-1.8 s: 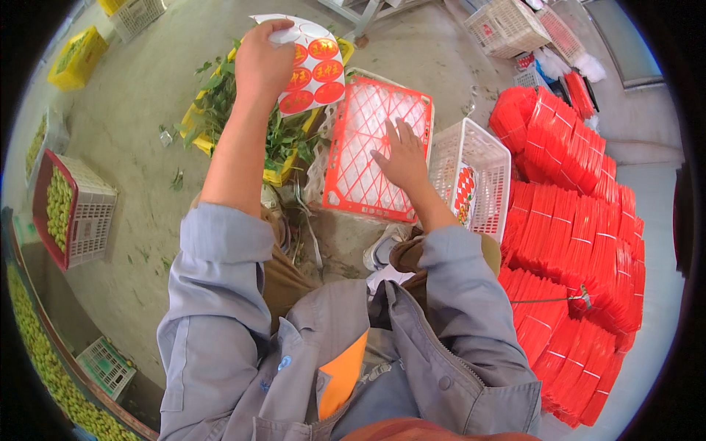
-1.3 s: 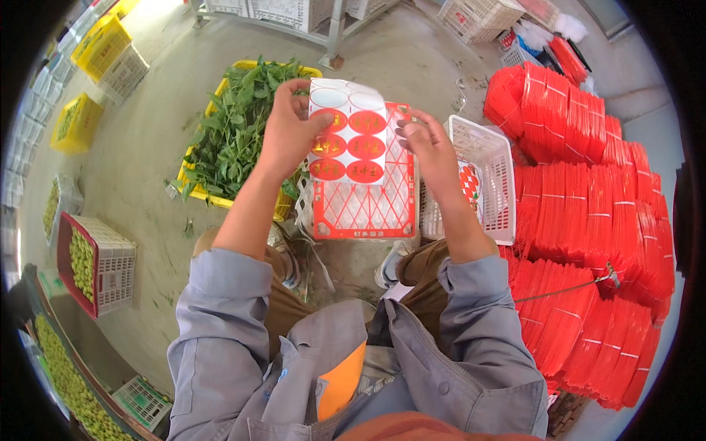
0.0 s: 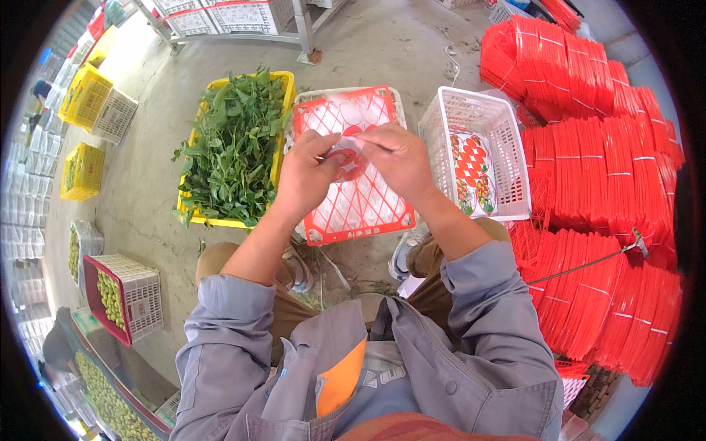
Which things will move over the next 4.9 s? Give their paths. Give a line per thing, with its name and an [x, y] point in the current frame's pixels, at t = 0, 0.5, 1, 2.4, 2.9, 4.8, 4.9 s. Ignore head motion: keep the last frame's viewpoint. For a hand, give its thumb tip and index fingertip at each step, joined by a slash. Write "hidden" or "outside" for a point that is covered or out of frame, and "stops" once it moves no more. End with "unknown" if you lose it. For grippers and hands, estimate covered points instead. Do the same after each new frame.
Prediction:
sheet of small red oval stickers: [346, 157] [301, 126] [311, 130] [346, 137] [339, 143] [256, 105] [258, 105]
small red oval sticker: [352, 131] [367, 207] [363, 211] stops
left hand: [336, 158]/[339, 141] [286, 123]/[287, 112] [296, 125]/[296, 114] [355, 153]/[361, 133] [353, 160]/[360, 141] [257, 111]/[255, 103] [259, 112]/[257, 104]
right hand: [362, 145]/[357, 134] [374, 214]/[374, 208] [375, 220]/[372, 215] [371, 149]/[370, 136] [370, 153]/[368, 143] [379, 114]/[377, 112] [370, 106]/[370, 102]

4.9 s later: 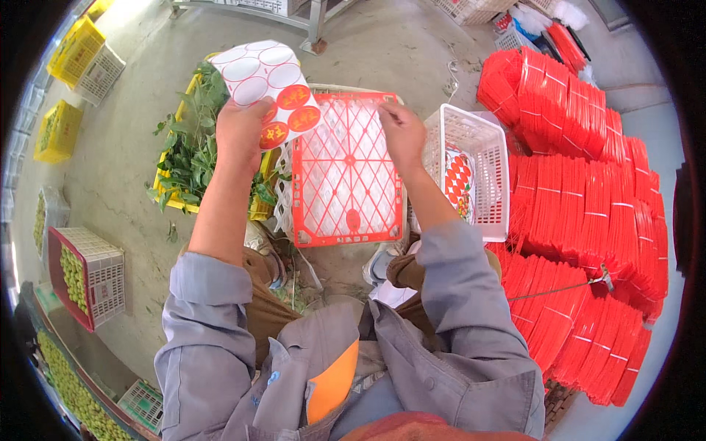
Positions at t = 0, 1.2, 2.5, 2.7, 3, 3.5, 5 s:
sheet of small red oval stickers: [269, 90] [277, 94] [296, 115] [303, 114] [302, 116] [301, 114] [321, 190]
small red oval sticker: [372, 108] [347, 107] [356, 108] [356, 108] [356, 108] [356, 108] hidden
sheet of large oval fruit labels: hidden hidden [448, 187] [448, 188] [450, 187] [453, 178] [366, 139]
left hand: [270, 98]/[268, 89] [279, 106]/[279, 93] [292, 111]/[289, 87] [297, 111]/[295, 88] [297, 112]/[293, 88] [295, 114]/[295, 91] [332, 166]/[333, 161]
right hand: [381, 113]/[381, 109] [356, 120]/[355, 114] [423, 228]/[445, 214] [425, 225]/[449, 210] [427, 222]/[440, 218] [454, 212]/[455, 214] [331, 182]/[332, 149]

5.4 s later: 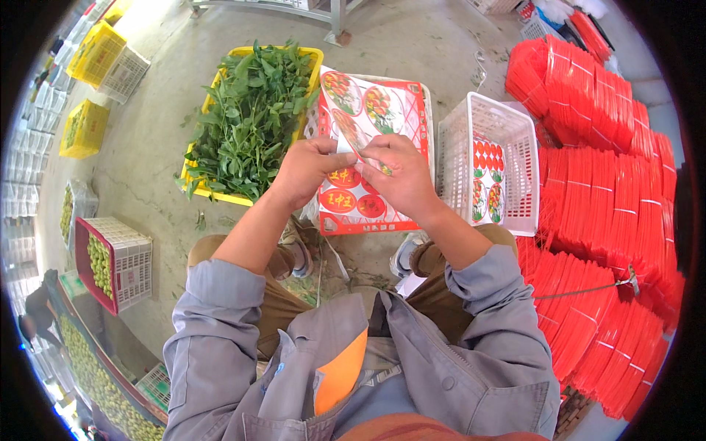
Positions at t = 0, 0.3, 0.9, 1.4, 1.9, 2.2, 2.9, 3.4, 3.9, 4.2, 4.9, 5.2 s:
sheet of small red oval stickers: [342, 183] [348, 188] [347, 194] [339, 184] [341, 173] [341, 175] [336, 174] [314, 148] [308, 159] [251, 136] [216, 111] [215, 111]
sheet of large oval fruit labels: [360, 119] [353, 113] [353, 113] [354, 112] [340, 107] [340, 111] [338, 107] [322, 99] [338, 124] [322, 132] [227, 78] [222, 85]
large oval fruit label: [355, 137] [362, 141] [363, 145] [372, 139] [352, 139] [348, 139] [353, 137] [326, 118] [364, 101] [404, 84] [383, 131] [379, 137]
left hand: [349, 157]/[354, 155] [355, 166]/[353, 163] [358, 166]/[356, 160] [344, 157]/[339, 150] [339, 150]/[340, 143] [338, 152]/[338, 145] [331, 151]/[335, 142] [302, 124]/[308, 114] [304, 133]/[306, 123] [250, 112]/[254, 104] [185, 109]/[188, 106] [187, 107]/[190, 104]
right hand: [364, 170]/[366, 156] [374, 168]/[370, 159] [374, 168]/[372, 164] [400, 133]/[394, 136] [368, 154]/[366, 141] [367, 152]/[363, 146] [370, 151]/[366, 146] [368, 149]/[371, 123] [390, 119]/[383, 118] [455, 105]/[448, 104] [402, 163]/[405, 155] [398, 164]/[399, 156]

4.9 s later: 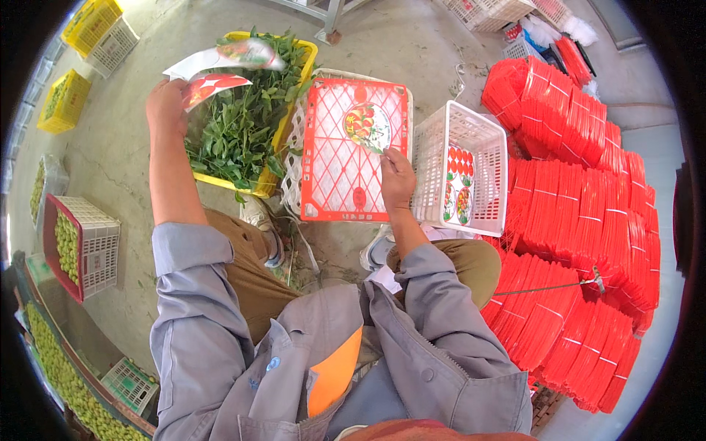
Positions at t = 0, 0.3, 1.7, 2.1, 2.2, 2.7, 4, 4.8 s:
sheet of small red oval stickers: [212, 87] [212, 86] [185, 55] [191, 55] [182, 56] [181, 43] [384, 59] [396, 142]
red lattice crate lid with foam lining: [356, 146] [356, 146] [358, 150] [373, 136] [400, 116] [516, 162] [507, 413] [515, 394]
sheet of large oval fruit labels: [226, 57] [220, 63] [166, 30] [175, 24] [165, 25] [164, 12] [413, 29] [459, 135]
large oval fruit label: [367, 127] [362, 133] [360, 138] [381, 118] [403, 106] hidden hidden hidden
left hand: [181, 81]/[184, 79] [185, 78]/[187, 77] [146, 57]/[149, 58] [149, 61]/[151, 60] [142, 61]/[144, 59] [143, 47]/[141, 51] [364, 25]/[349, 12] [395, 108]/[406, 92]
right hand: [383, 158]/[386, 151] [377, 159]/[379, 152] [395, 197]/[402, 191] [416, 177]/[420, 175] [434, 168]/[429, 168] [496, 211]/[461, 192] outside/[468, 439] [499, 190]/[478, 178]

